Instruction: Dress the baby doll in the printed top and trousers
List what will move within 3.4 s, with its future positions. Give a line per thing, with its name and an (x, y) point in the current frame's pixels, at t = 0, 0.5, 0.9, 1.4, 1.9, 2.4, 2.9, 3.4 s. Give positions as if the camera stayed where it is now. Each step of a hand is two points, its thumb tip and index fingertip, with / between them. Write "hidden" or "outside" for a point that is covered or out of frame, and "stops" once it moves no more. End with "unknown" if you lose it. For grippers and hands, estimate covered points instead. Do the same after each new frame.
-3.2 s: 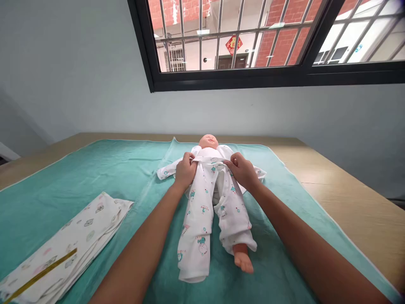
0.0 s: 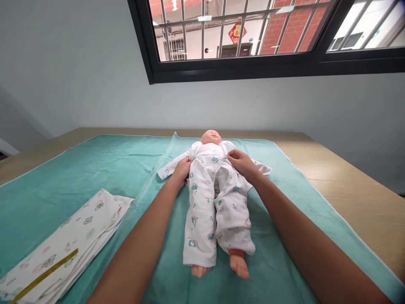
printed white trousers: (215, 203) (215, 206) (216, 196) (214, 193) (210, 196) (208, 191) (211, 194) (213, 192)
right hand: (225, 157)/(228, 160) (239, 181)/(235, 177) (237, 173)/(238, 172) (234, 170)/(235, 166) (232, 173)/(232, 169) (228, 168)/(229, 166) (230, 168)/(232, 168) (233, 166)/(236, 168)

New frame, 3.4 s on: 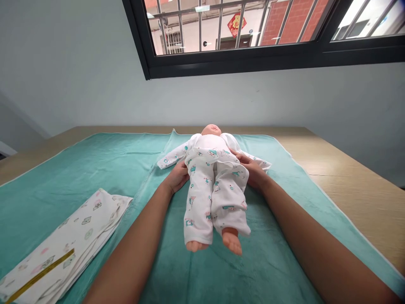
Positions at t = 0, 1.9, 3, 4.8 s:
printed white trousers: (213, 189) (206, 186) (209, 192) (210, 202)
left hand: (198, 172)/(200, 161) (195, 161)/(196, 157) (202, 198)/(202, 195) (202, 182)/(200, 175)
right hand: (233, 163)/(236, 165) (225, 172)/(222, 169) (227, 156)/(219, 150) unknown

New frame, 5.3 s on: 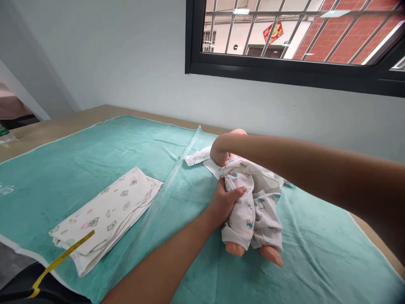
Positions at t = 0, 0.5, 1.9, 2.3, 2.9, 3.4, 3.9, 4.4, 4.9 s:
baby doll: (243, 166) (242, 165) (241, 157) (241, 157) (241, 157) (242, 157) (245, 151) stops
printed white trousers: (251, 203) (250, 196) (242, 199) (242, 199) (237, 199) (239, 198) (241, 187) (246, 180) (243, 186)
left hand: (247, 188)/(237, 177) (249, 193)/(240, 179) (236, 159)/(233, 156) (240, 152)/(231, 153) (230, 149)/(226, 150) (227, 172)/(230, 166) (229, 152)/(229, 157) (238, 155)/(237, 150) (233, 156)/(230, 156)

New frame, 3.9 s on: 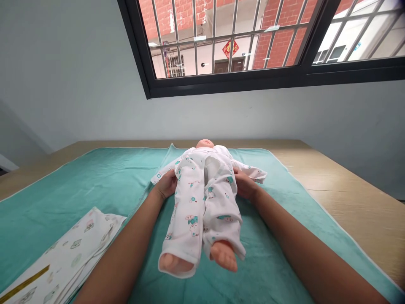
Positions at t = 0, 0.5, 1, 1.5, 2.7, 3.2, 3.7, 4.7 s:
baby doll: (205, 161) (207, 157) (208, 159) (207, 162) (208, 170) stops
printed white trousers: (204, 201) (208, 192) (207, 199) (203, 209) (211, 218) (211, 213) (212, 210) (207, 212)
left hand: (186, 168)/(190, 172) (193, 169)/(195, 163) (192, 170)/(190, 170) (189, 168)/(186, 163) (197, 168)/(197, 164) (192, 155)/(192, 159) (192, 157)/(195, 157) (194, 202)/(187, 207)
right hand: (223, 179)/(217, 169) (223, 173)/(219, 165) (225, 168)/(223, 167) (217, 174)/(216, 168) (222, 165)/(221, 166) (220, 156)/(220, 160) (218, 156)/(216, 153) (217, 243)/(234, 252)

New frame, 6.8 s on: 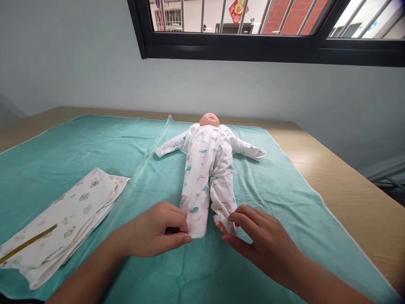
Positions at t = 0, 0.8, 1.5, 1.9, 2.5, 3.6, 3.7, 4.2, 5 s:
printed white trousers: (208, 177) (210, 175) (210, 186) stops
left hand: (191, 237)/(179, 247) (217, 233)/(219, 239) (218, 155)/(210, 152) (193, 146)/(191, 154) (200, 129)/(200, 131) (193, 130)/(199, 126) (195, 129)/(203, 124) (194, 130)/(195, 130) (188, 150)/(186, 151)
right hand: (228, 232)/(230, 228) (253, 235)/(252, 243) (238, 251)/(243, 264) (242, 249)/(245, 264) (221, 130)/(221, 132) (200, 143)/(198, 135) (196, 154)/(195, 140) (219, 149)/(215, 157) (245, 142)/(246, 146)

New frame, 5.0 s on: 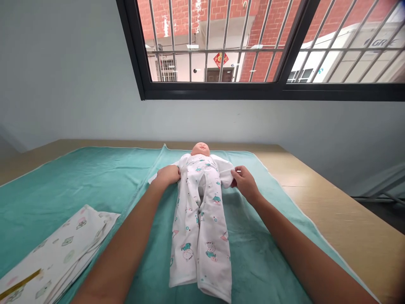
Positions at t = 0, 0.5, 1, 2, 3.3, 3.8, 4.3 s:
baby doll: (201, 170) (201, 170) (201, 170) (201, 170) (203, 172) (202, 176) (200, 178)
printed white trousers: (200, 216) (200, 216) (200, 216) (200, 216) (210, 219) (207, 223) (205, 226)
printed white baby top: (202, 159) (202, 158) (200, 160) (201, 162) (202, 161) (200, 165) (199, 167)
left hand: (179, 179)/(178, 181) (181, 172)/(178, 170) (162, 159)/(164, 151) (173, 197)/(167, 193) unknown
right hand: (231, 170)/(233, 173) (223, 179)/(224, 177) (241, 163)/(241, 166) (225, 194)/(228, 193) (218, 193)/(212, 197) (224, 199)/(222, 198) (220, 211)/(222, 211)

